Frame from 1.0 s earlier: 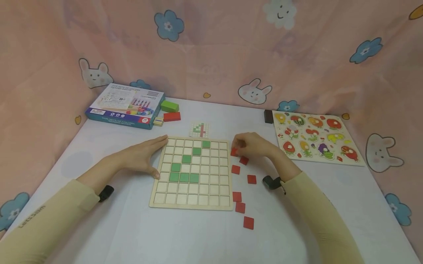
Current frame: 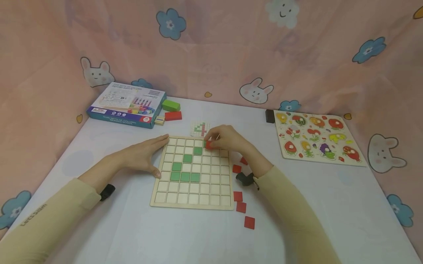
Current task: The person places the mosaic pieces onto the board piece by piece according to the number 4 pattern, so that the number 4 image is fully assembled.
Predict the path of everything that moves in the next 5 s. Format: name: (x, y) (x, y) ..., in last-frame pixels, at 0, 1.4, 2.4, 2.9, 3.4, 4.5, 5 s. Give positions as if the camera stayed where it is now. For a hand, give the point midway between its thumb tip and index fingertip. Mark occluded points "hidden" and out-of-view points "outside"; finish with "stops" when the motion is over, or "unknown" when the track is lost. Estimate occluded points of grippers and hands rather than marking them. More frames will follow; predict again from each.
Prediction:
red square tile: (244, 161) (244, 161) (245, 157) (242, 152) (223, 149) (206, 160) (206, 160)
right hand: (208, 143) (224, 144) (246, 159) (241, 151) (222, 150) (207, 158) (230, 160)

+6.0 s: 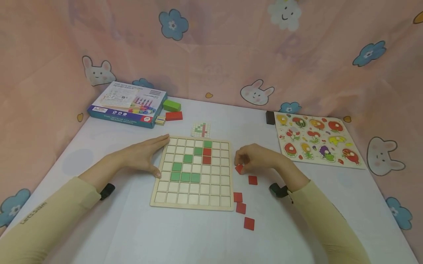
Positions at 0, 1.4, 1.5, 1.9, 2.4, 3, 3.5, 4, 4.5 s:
red square tile: (239, 169) (205, 167) stops
red square tile: (252, 180) (252, 180) (252, 180) (252, 180) (252, 180) (252, 180) (251, 178) (241, 167) (218, 166)
right hand: (240, 171) (205, 164) (205, 166) (205, 167) (213, 164) (250, 175) (251, 179) (241, 167) (218, 166)

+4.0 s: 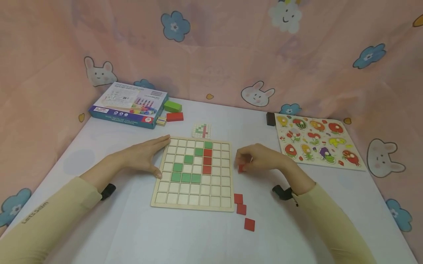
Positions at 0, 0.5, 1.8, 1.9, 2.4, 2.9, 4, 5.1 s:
red square tile: (241, 168) (219, 167) (206, 179) stops
red square tile: (239, 199) (239, 199) (239, 199) (239, 199) (239, 199) (238, 198) (238, 197) (209, 178)
right hand: (241, 168) (219, 167) (207, 178) (210, 179) (236, 191) (240, 199) (239, 198) (212, 177)

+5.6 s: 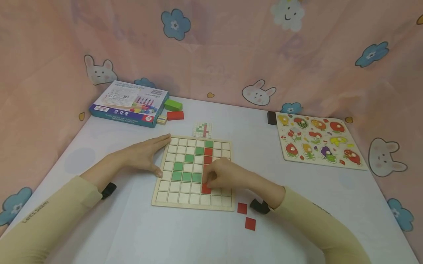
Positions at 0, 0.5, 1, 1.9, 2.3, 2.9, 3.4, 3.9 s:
red square tile: (242, 208) (242, 208) (242, 208) (238, 197) (222, 189) (206, 197) stops
right hand: (208, 186) (208, 187) (239, 205) (239, 198) (220, 188) (206, 195) (205, 199) (237, 216)

